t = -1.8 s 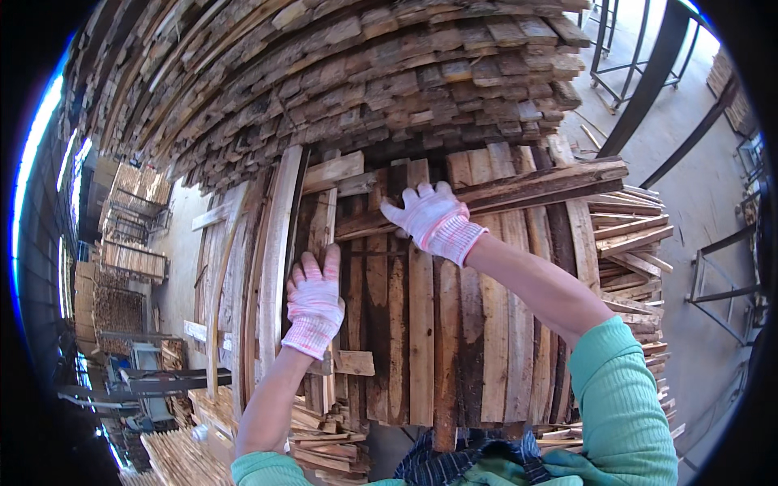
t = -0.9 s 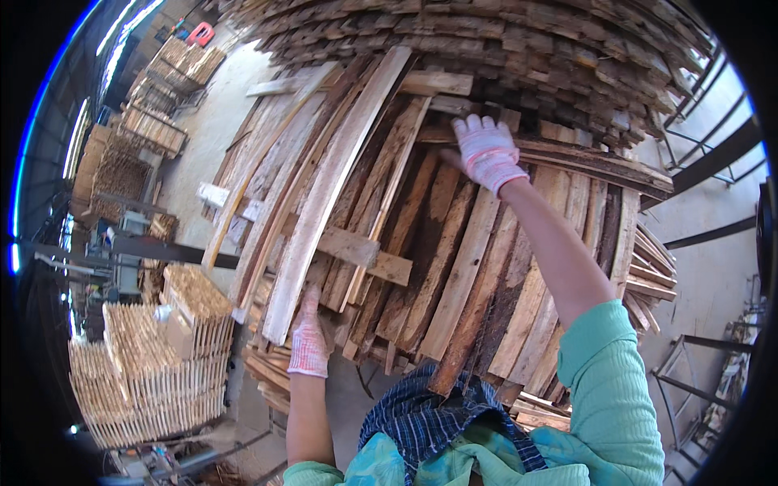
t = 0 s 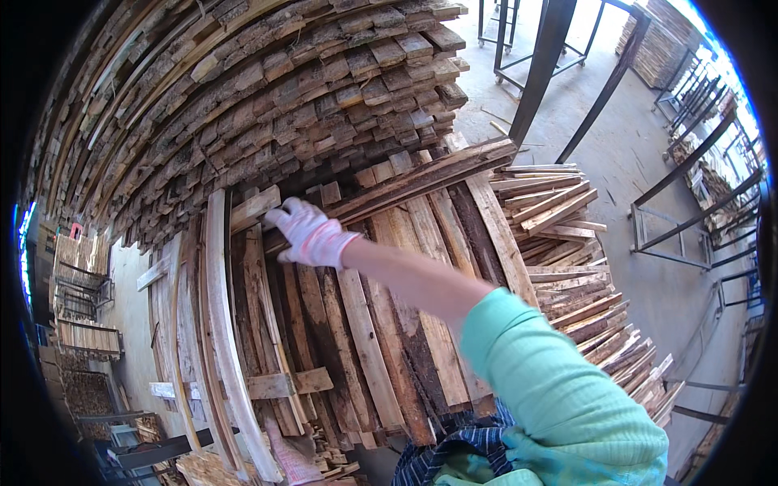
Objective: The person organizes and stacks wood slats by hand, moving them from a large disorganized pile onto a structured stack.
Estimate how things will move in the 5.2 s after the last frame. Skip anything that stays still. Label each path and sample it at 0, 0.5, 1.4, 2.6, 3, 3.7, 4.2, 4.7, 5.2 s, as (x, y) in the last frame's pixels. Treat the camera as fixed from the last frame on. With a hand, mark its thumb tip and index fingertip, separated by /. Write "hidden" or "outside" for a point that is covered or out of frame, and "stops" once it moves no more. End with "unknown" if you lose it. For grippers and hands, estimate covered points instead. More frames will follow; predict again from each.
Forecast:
dark brown slat bundle: (395, 191) (378, 199) (378, 199) (367, 220) stops
wide pale slat bundle: (224, 334) (224, 334) outside (420, 438) (420, 441) (393, 405) (385, 410) (416, 394) (413, 386)
left hand: (264, 422)/(270, 412) (241, 399)/(211, 379) outside (390, 436)/(408, 417) (380, 453)/(398, 423) (325, 419)/(334, 412) (342, 437)/(327, 440) (326, 370)/(325, 356) (317, 372)/(319, 360)
right hand: (287, 240)/(279, 215) (423, 195)/(421, 161) (365, 211)/(356, 183) (452, 304)/(438, 273) (480, 411)/(445, 418) (464, 372)/(430, 371) (412, 409)/(410, 381) (371, 419)/(343, 398) (367, 404)/(342, 385)

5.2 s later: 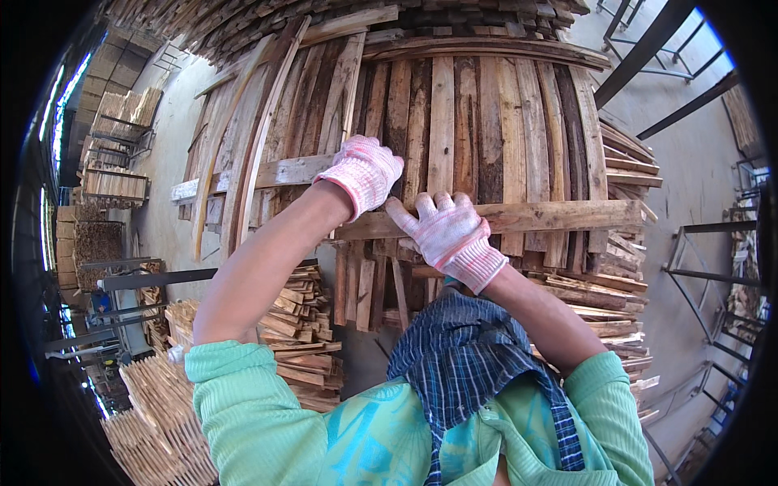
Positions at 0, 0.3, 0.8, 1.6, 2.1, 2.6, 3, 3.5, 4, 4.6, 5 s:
wide pale slat bundle: (480, 219) (484, 218) (487, 207) (457, 209) (489, 196) stops
reddish and pale slat bundle: (255, 134) (255, 134) (255, 134) (255, 134) (255, 134) (302, 138) (423, 139) (400, 154) hidden hidden hidden
left hand: (379, 179)/(385, 169) (319, 235)/(312, 229) (308, 236)/(313, 241) (542, 222)/(536, 183) (378, 133)/(367, 99) (311, 130)/(295, 91) (434, 139)/(423, 108) (417, 136)/(394, 93) (327, 82)/(303, 41) (516, 383)/(529, 378) (549, 404)/(558, 400)
right hand: (416, 233)/(400, 202) (420, 228)/(399, 199) (397, 226)/(398, 191) (592, 242)/(607, 205) (580, 357)/(588, 350) (635, 278)/(645, 260) (486, 144)/(487, 123) (586, 215)/(592, 194) (541, 364)/(546, 359) (482, 466)/(480, 478) (497, 455)/(490, 463)

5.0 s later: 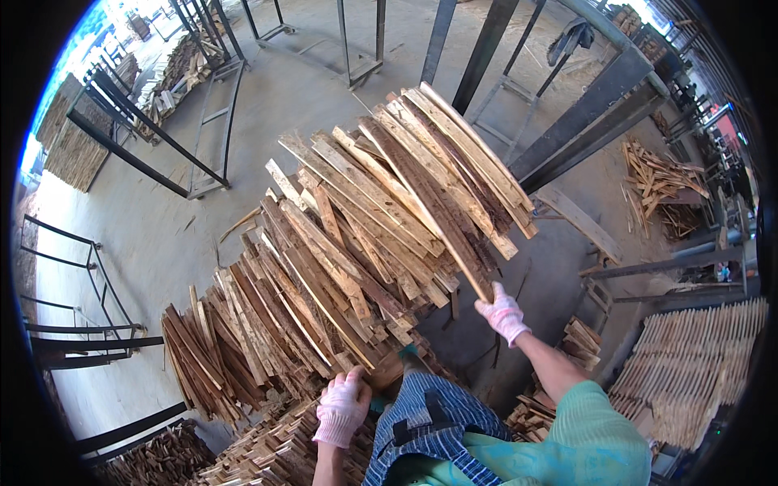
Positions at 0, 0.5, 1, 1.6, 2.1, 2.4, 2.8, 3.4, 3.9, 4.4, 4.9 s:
small bunch of brown slats: (435, 207) (410, 201) (403, 198) (419, 204) (410, 200) (395, 243) (347, 302) hidden outside hidden hidden
thin tan slat: hidden hidden (439, 188) (399, 198) (381, 189) stops
left hand: (369, 390)/(359, 370) (404, 327)/(398, 314) (416, 329)/(411, 322) (404, 280)/(408, 279) (430, 281)/(422, 278) (428, 286)/(380, 258) (358, 369)/(332, 327) outside unknown
right hand: (477, 303)/(494, 283) (472, 273)/(484, 256) (466, 283)/(482, 250) (437, 304)/(437, 290) (424, 276)/(429, 264) (393, 367)/(413, 329) (373, 424)/(357, 379) (331, 433)/(310, 429) (359, 414)/(342, 402) (443, 252)/(445, 233) (463, 157)/(484, 141)

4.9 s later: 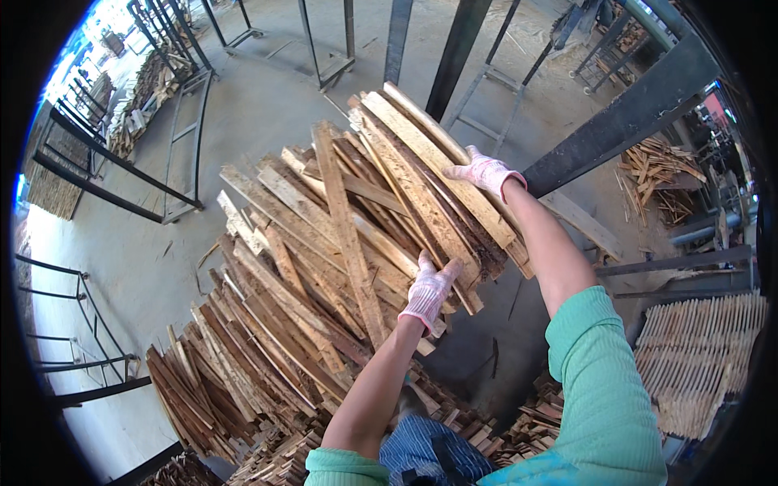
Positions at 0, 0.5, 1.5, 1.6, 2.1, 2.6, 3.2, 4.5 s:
large bundle of slats: (444, 188) (420, 197) (381, 322) (375, 334) (189, 463) hidden outside outside
left hand: (459, 259)/(425, 249) (443, 224)/(432, 235) (388, 380)/(370, 348) (389, 385)/(367, 348) outside/(239, 453) unknown
right hand: (444, 174)/(471, 148) (429, 200)/(449, 166) (429, 312)/(413, 305) (433, 315)/(419, 316) (257, 390)/(252, 377) unknown

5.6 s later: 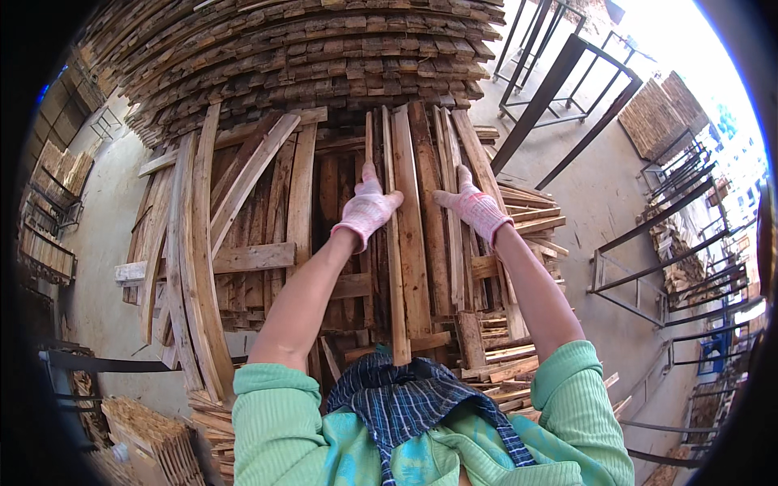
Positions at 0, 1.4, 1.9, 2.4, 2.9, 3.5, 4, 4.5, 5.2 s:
large bundle of slats: (419, 225) (421, 212) (421, 212) (433, 226) (460, 224) (463, 238) (454, 244) (437, 230) hidden
long pale slat: (394, 237) (221, 230) (227, 233) (234, 204) stops
pale knotted slat: hidden (399, 214) (399, 214) (402, 227) (380, 225) (364, 225) stops
wide tan slat: hidden hidden hidden hidden (464, 206) (470, 215) (454, 231) (434, 216) (394, 224)
left hand: (396, 203)/(369, 166) (239, 201)/(229, 176) (244, 204)/(237, 180) (419, 195)/(403, 169) (391, 205)/(371, 176) (371, 193)/(358, 165) (360, 196)/(354, 170) (359, 200)/(353, 174) (379, 189)/(366, 159)
right hand: (435, 198)/(466, 165) (336, 204)/(345, 183) (322, 212)/(337, 186) (425, 188)/(452, 173) (452, 189)/(470, 172) (448, 218)/(461, 177) (444, 247)/(452, 201) (421, 220)/(434, 178) (494, 189)/(494, 172)

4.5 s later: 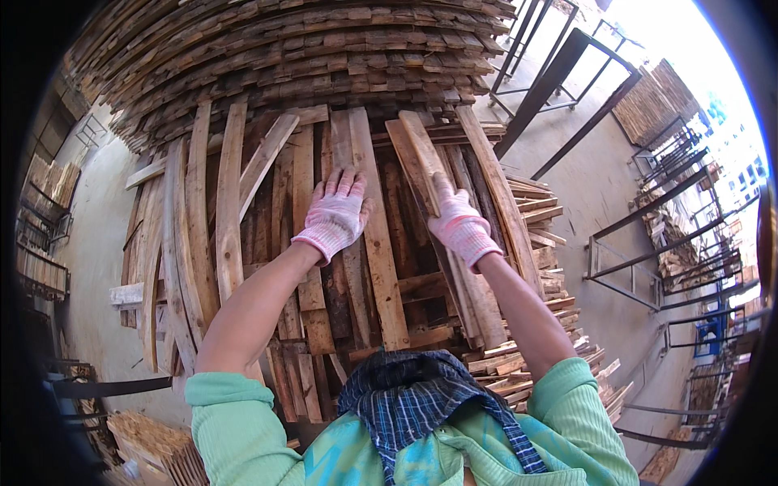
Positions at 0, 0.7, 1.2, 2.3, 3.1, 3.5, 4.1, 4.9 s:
wide tan slat: (450, 219) (413, 231) (413, 231) (413, 231) hidden hidden hidden hidden
brown flat slat: hidden (506, 208) (449, 214) hidden hidden hidden hidden hidden
long pinkish slat: (508, 207) (508, 207) (508, 207) (419, 214) hidden hidden hidden hidden
thin tan slat: hidden hidden hidden hidden (590, 431) (590, 431) (578, 447) (588, 408)
left hand: (367, 202)/(358, 174) (389, 191)/(373, 159) (396, 201)/(400, 172) (376, 173)/(367, 148) (412, 126)/(422, 108) (396, 119)/(408, 99) (552, 377)/(557, 371) (539, 424)/(541, 412)
right hand: (433, 221)/(444, 176) (507, 188)/(506, 170) (434, 186)/(440, 169) (396, 210)/(404, 183) (497, 270)/(501, 240) (549, 347)/(558, 339) (543, 444)/(545, 457) (555, 439)/(562, 451)

